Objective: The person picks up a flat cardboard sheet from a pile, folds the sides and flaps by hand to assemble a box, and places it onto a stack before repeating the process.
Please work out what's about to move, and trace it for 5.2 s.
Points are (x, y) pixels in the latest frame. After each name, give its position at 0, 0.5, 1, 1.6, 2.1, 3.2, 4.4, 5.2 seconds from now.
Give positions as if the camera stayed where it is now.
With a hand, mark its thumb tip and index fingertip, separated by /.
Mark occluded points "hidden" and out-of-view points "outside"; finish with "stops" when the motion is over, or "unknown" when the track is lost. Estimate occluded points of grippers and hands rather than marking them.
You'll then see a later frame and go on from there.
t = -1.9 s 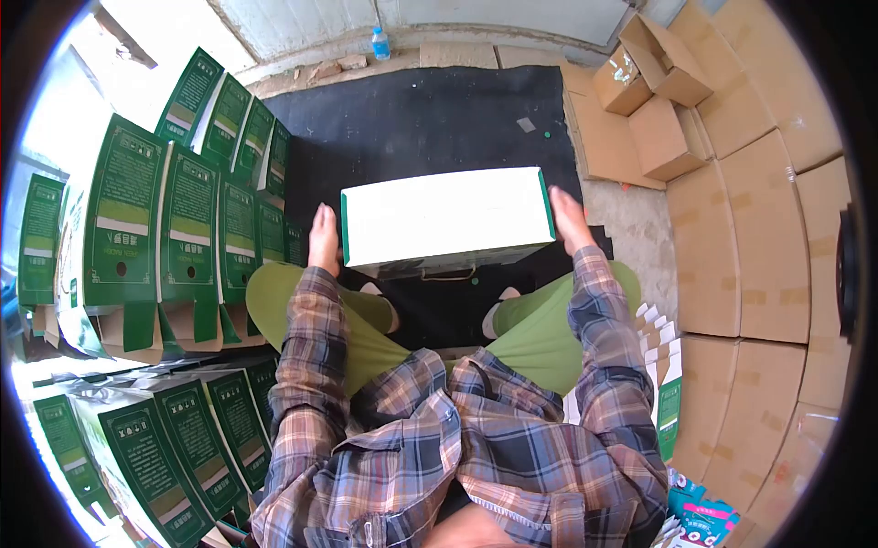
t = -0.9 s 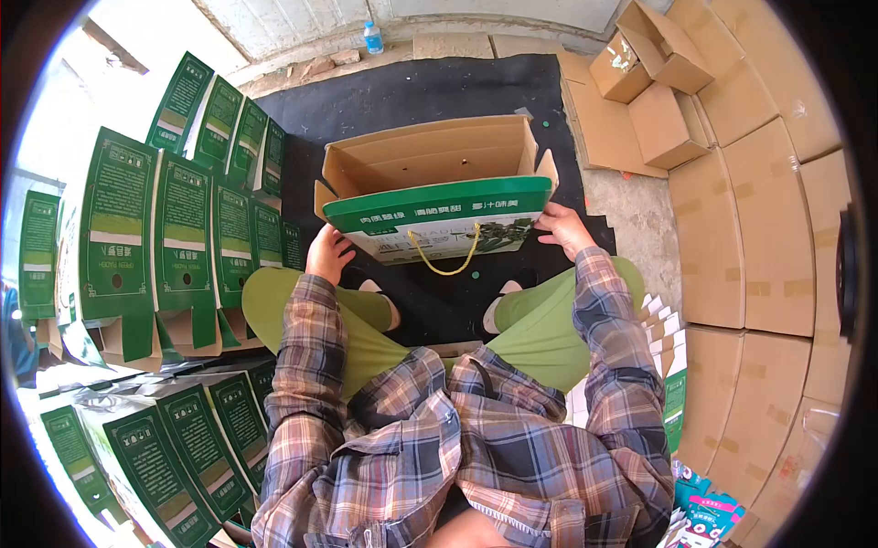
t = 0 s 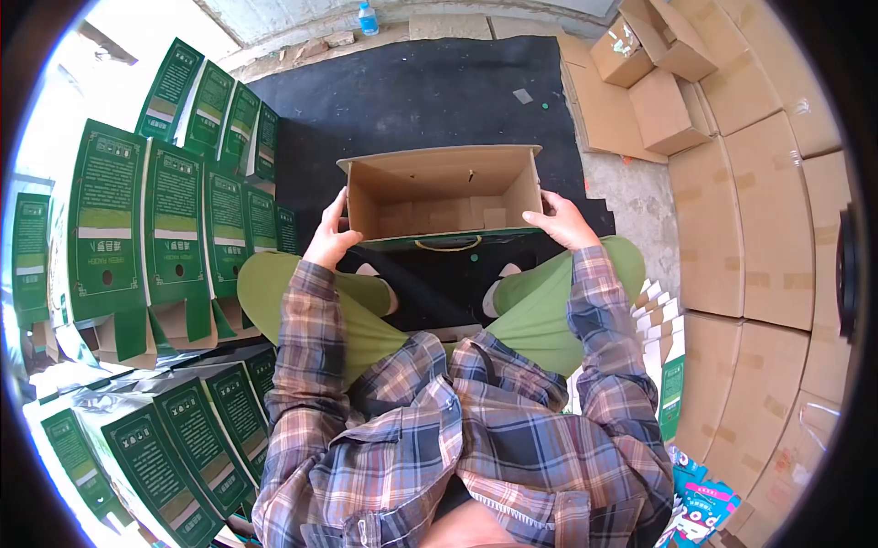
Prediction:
green and white cardboard gift box: (442, 200) (442, 198) (441, 198) (449, 193) (454, 191) hidden (113, 504) (113, 504)
stack of green gift boxes: (167, 236) (167, 236) (167, 236) (167, 236) (167, 236) (167, 236) (167, 236) (183, 248)
left hand: (359, 231)/(349, 185) (377, 222)/(365, 192) (369, 203)/(371, 188) (396, 237)/(394, 190) (407, 254)/(402, 210) unknown
right hand: (527, 208)/(531, 189) (524, 171)/(520, 174) (499, 230)/(499, 186) (495, 231)/(491, 182) (504, 229)/(496, 178) (549, 173)/(546, 161) (540, 173)/(537, 161) (545, 178)/(544, 168)

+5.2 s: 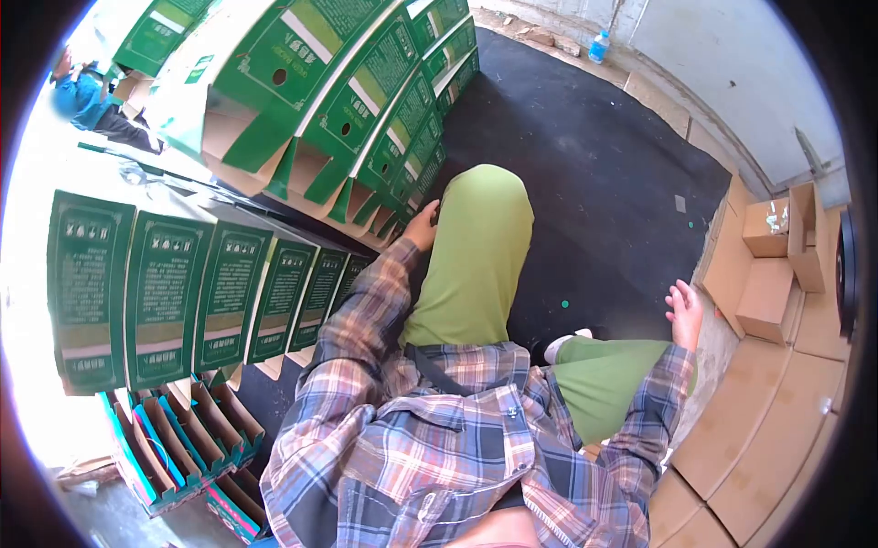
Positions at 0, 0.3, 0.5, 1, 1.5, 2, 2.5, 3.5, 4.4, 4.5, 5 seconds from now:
green and white cardboard gift box: (89, 290) (89, 290) (89, 290) (89, 290) (89, 290) (89, 290) (98, 256) (85, 259) stops
stack of green gift boxes: (336, 116) (345, 110) (338, 111) (309, 110) (319, 118) (306, 104) stops
stack of green gift boxes: (233, 299) (233, 299) (233, 299) (233, 299) (233, 299) (233, 299) (215, 274) stops
left hand: (446, 218)/(437, 193) (452, 191)/(431, 171) (442, 186)/(426, 167) (407, 163)/(405, 157) (406, 177)/(389, 166) (380, 314)/(366, 303) (342, 296)/(343, 293) (382, 295)/(378, 290) (548, 283)/(559, 276) (544, 276)/(553, 270) (544, 285)/(552, 277)
right hand: (675, 286)/(677, 277) (667, 282)/(670, 277) (659, 267)/(662, 263) (655, 265)/(657, 260) (653, 264)/(655, 261) (653, 266)/(655, 260) (686, 266)/(689, 259) (679, 375)/(678, 371) (572, 458)/(568, 456) (564, 467)/(560, 465) (554, 483)/(553, 476)

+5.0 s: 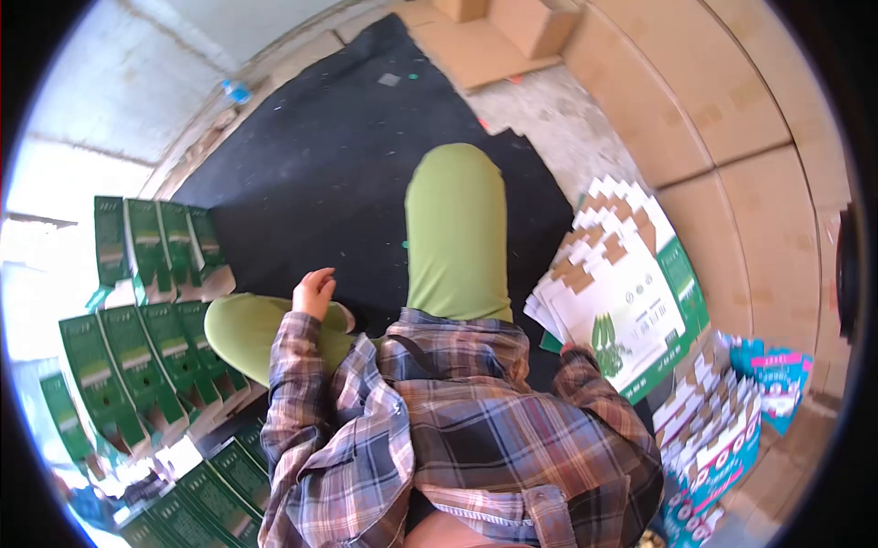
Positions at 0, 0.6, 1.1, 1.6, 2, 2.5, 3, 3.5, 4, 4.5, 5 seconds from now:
green and white cardboard gift box: (624, 304) (636, 299) (574, 132) (310, 187) (288, 228) (304, 220) (281, 216) (300, 214) (301, 222) (289, 232) (296, 226)
left hand: (332, 278)/(331, 266) (331, 281)/(329, 268) (304, 270)/(302, 257) (195, 281)/(172, 277) (201, 283)/(198, 278) (247, 274)/(238, 263) (212, 274)/(216, 266) (204, 275)/(173, 253) (264, 268)/(256, 251) (254, 263)/(246, 248) (261, 268)/(239, 250)
right hand: (591, 332)/(584, 330) (626, 305)/(617, 296) (599, 217)/(584, 205) (439, 129)/(419, 137) (417, 114)/(408, 134) (355, 154)/(391, 96) (385, 151)/(373, 105) (385, 149)/(380, 115) (391, 149)/(391, 118) (359, 184)/(350, 163) (359, 167)/(357, 157)

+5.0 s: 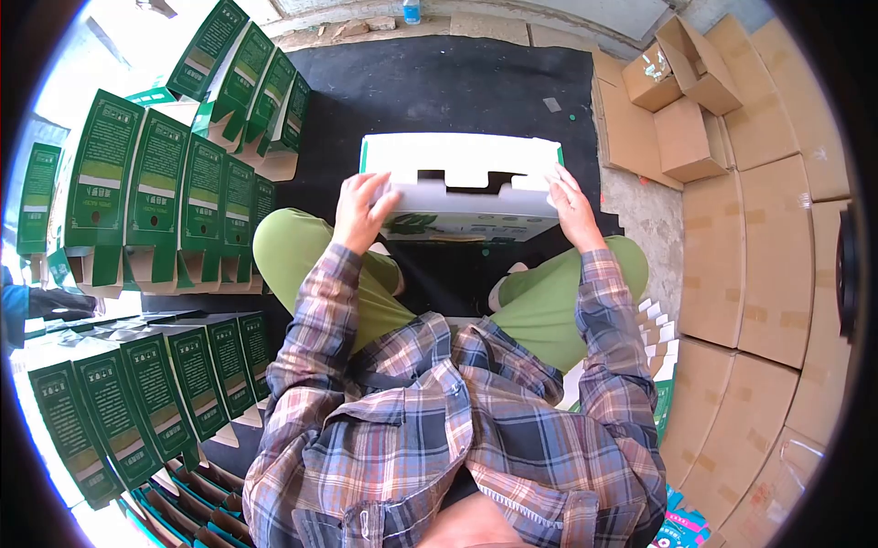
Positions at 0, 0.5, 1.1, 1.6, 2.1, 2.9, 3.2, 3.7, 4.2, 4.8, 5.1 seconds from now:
green and white cardboard gift box: (461, 188) (462, 186) (463, 187) (465, 211) (468, 155) (473, 184) (474, 183) (467, 180) (465, 181) (457, 179) (453, 186)
left hand: (397, 198)/(385, 164) (421, 203)/(410, 181) (413, 196)/(402, 171) (352, 157)/(378, 168) (356, 167)/(370, 167) (388, 185)/(385, 164) (394, 198)/(389, 167) (399, 187)/(390, 168) (403, 192)/(401, 166) (412, 219)/(415, 170) (417, 225)/(417, 184)
right hand: (550, 185)/(547, 172) (519, 220)/(526, 177) (529, 206)/(542, 175) (568, 176)/(554, 186) (565, 179)/(557, 179) (569, 183)/(565, 181) (558, 204)/(560, 183) (552, 173)/(546, 176) (522, 223)/(526, 181) (516, 229)/(517, 179) (526, 220)/(532, 170)

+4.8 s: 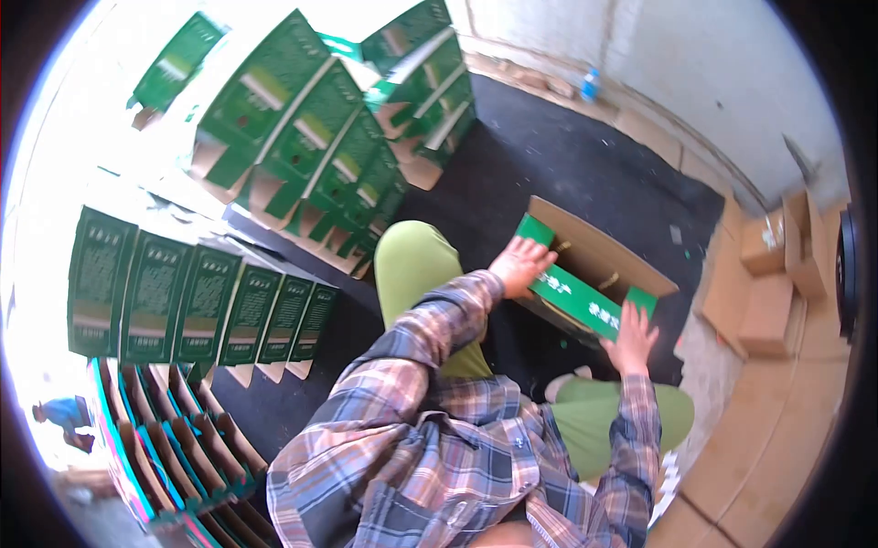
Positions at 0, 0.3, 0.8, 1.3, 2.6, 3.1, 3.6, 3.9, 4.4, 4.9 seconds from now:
green and white cardboard gift box: (587, 278) (585, 282) (510, 59) (207, 51) (224, 50) stops
green and white cardboard gift box: (654, 521) (654, 521) (654, 521) (654, 521) (654, 521) (612, 533) (603, 535) (619, 539) (711, 543) (672, 362)
left hand: (530, 290)/(555, 250) (534, 299)/(551, 264) (419, 93)/(420, 78) (126, 81)/(139, 78) (509, 267)/(525, 252) (525, 307)/(534, 300) (522, 315)/(532, 309) (526, 319)/(535, 313) (536, 311)/(545, 304) (526, 237)/(523, 202)
right hand: (607, 340)/(629, 299) (618, 337)/(645, 297) (705, 340)/(712, 327) (715, 354)/(721, 343) (636, 522)/(643, 521) (557, 500)/(553, 497) (547, 508)/(547, 498) (564, 522)/(565, 511) (635, 540)/(637, 530) (710, 432)/(701, 413)

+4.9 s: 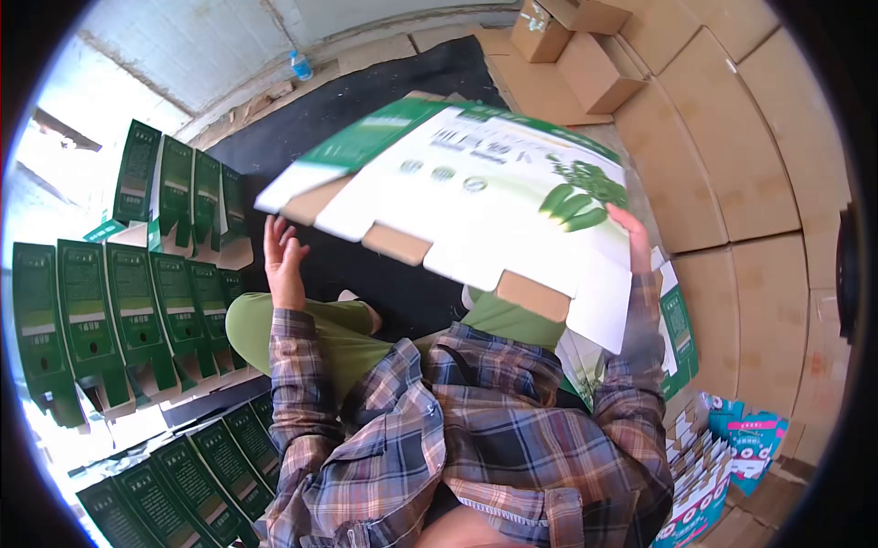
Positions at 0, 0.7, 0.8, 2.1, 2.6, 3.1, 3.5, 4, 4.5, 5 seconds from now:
green and white cardboard gift box: (466, 199) (398, 214) (398, 212) (391, 208) (382, 215) (372, 216) (375, 211) (379, 210) (374, 216) (391, 231)
left hand: (292, 235)/(271, 214) (293, 243)/(284, 235) (301, 250)/(289, 238) (299, 212)/(278, 168) (329, 252)/(327, 225) (279, 264)/(247, 242) (329, 238)/(319, 213) (363, 256)/(341, 228) (332, 240)/(312, 221) (282, 228)/(304, 223)
right hand: (610, 203)/(583, 197) (493, 150)/(531, 128) (469, 165)/(529, 126) (500, 185)/(500, 145) (484, 177)/(493, 145) (460, 192)/(453, 176) (452, 197)/(450, 168) (449, 224)/(443, 192) (456, 198)/(461, 164) (484, 163)/(476, 173)

